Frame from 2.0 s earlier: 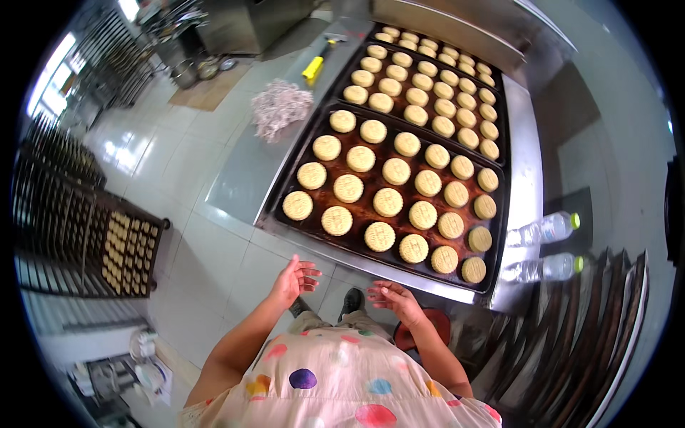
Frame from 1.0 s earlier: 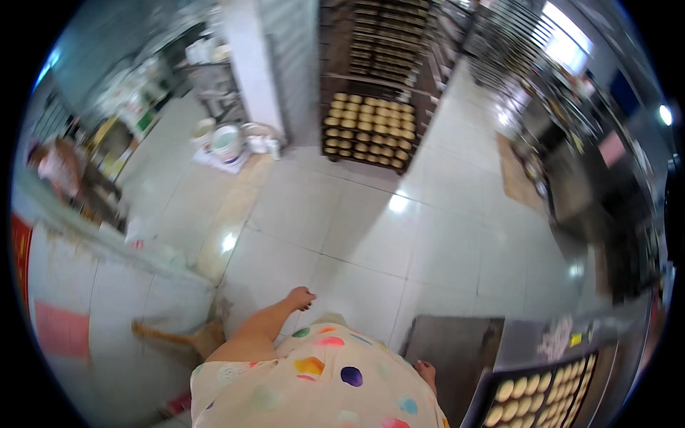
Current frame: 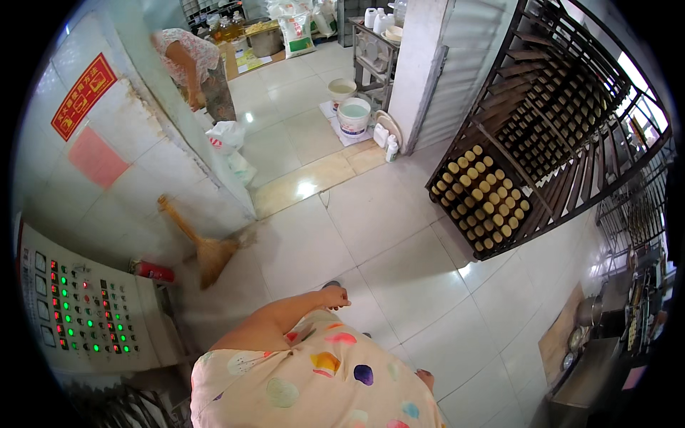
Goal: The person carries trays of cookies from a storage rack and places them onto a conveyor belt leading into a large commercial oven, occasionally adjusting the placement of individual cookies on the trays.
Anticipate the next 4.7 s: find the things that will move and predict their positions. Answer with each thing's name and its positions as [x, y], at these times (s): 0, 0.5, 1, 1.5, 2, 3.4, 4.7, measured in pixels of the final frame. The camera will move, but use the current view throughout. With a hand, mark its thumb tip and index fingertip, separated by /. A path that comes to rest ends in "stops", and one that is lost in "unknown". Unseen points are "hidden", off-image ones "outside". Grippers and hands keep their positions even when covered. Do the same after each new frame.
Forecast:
dark baking tray of cookies: [482, 192] [482, 192] [482, 192] [482, 192] [482, 192] [482, 192] [468, 206]
round patterned cookie: hidden hidden hidden hidden hidden [506, 227] [491, 243]
left hand: [352, 303]/[344, 304] [309, 249]/[301, 254] [341, 240]/[335, 245] [317, 240]/[310, 247] [324, 245]/[319, 249] [392, 207]/[387, 210] [424, 174]/[423, 182]
right hand: [421, 370]/[419, 370] [405, 323]/[405, 324] [408, 333]/[405, 338] [407, 323]/[406, 325] [403, 337]/[401, 339] [461, 277]/[457, 279] [503, 271]/[494, 268]

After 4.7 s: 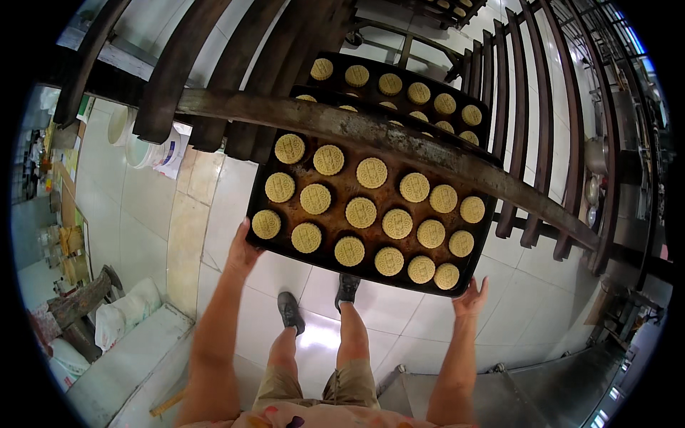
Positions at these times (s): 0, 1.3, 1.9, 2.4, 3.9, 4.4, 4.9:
dark baking tray of cookies: [366, 201] outside outside outside outside stops
round patterned cookie: [446, 276] outside outside outside hidden outside outside
left hand: [245, 219]/[260, 216] outside/[280, 426] outside outside outside outside outside
right hand: [485, 273]/[468, 265] outside outside outside outside outside outside

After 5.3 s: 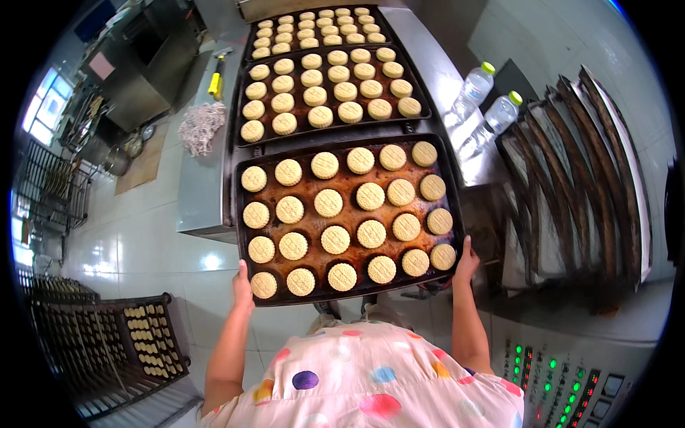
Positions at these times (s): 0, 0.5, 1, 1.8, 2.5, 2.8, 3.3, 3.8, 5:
dark baking tray of cookies: [347, 217] [345, 201] [347, 203] [348, 198] [347, 198] [347, 203] [343, 197] [341, 193] [337, 193]
round patterned cookie: [324, 165] [325, 149] [324, 150] [324, 148] [325, 146] [323, 152] [321, 147] stops
round patterned cookie: [442, 257] [442, 244] [441, 244] [438, 242] [441, 245] [444, 246] [442, 239] stops
left hand: [242, 260]/[251, 264] [241, 244]/[252, 253] [239, 242]/[249, 251] [241, 240]/[249, 247] [240, 240]/[248, 243] [237, 243]/[249, 248] [239, 241]/[247, 251] [238, 234]/[246, 246] [245, 234]/[256, 245]
right hand: [468, 238]/[461, 243] [468, 223]/[461, 231] [464, 224]/[460, 230] [435, 256]/[439, 229] [435, 256]/[445, 233] [464, 234]/[470, 228] [464, 215]/[456, 219] [461, 211]/[452, 217] [465, 210]/[460, 210]

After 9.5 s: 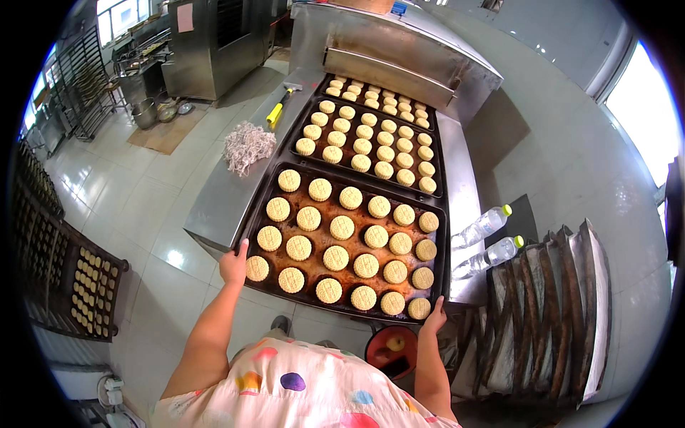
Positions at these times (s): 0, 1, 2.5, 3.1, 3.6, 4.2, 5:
dark baking tray of cookies: [345, 244] [345, 245] [354, 232] [356, 224] [352, 224] [352, 226] [350, 215]
round patterned cookie: [350, 198] [353, 199] [353, 189] [354, 184] [354, 184] [353, 187] [355, 180]
round patterned cookie: [418, 308] [419, 309] [426, 295] [426, 287] [424, 287] [422, 290] [421, 276]
left hand: [247, 242]/[240, 259] [248, 242]/[240, 259] [256, 265]/[260, 264] [261, 258]/[265, 258] [262, 258]/[263, 259] [259, 257]/[261, 260] [277, 301]/[280, 302]
right hand: [443, 298]/[434, 306] [442, 298]/[434, 300] [408, 304]/[408, 302] [409, 296]/[410, 294] [410, 294]/[407, 293] [405, 296]/[401, 294] outside

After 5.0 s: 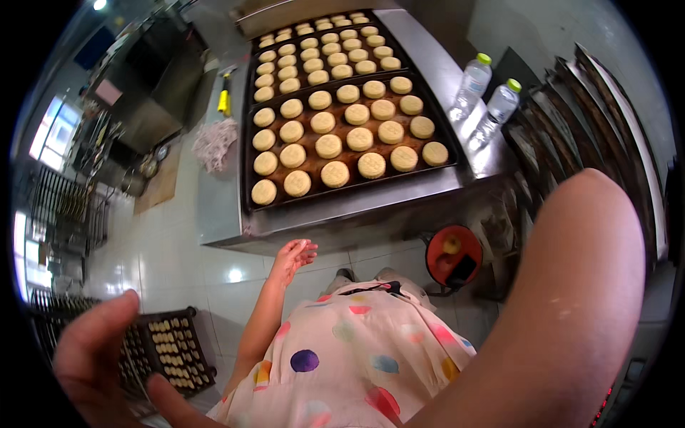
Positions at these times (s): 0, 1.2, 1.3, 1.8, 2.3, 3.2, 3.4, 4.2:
left hand: [305, 245]/[310, 244] [333, 332]/[331, 339] [331, 325]/[328, 330] [302, 355]/[304, 359] [293, 377]/[298, 376] [237, 362]/[239, 362] [229, 371]/[232, 372] [230, 360]/[233, 361]
right hand: [244, 373]/[202, 367] [434, 286]/[436, 286] [427, 286]/[429, 285] [368, 304]/[370, 301] [317, 300]/[317, 293] [267, 294]/[268, 290] [270, 309]/[271, 304] [305, 309]/[308, 306]

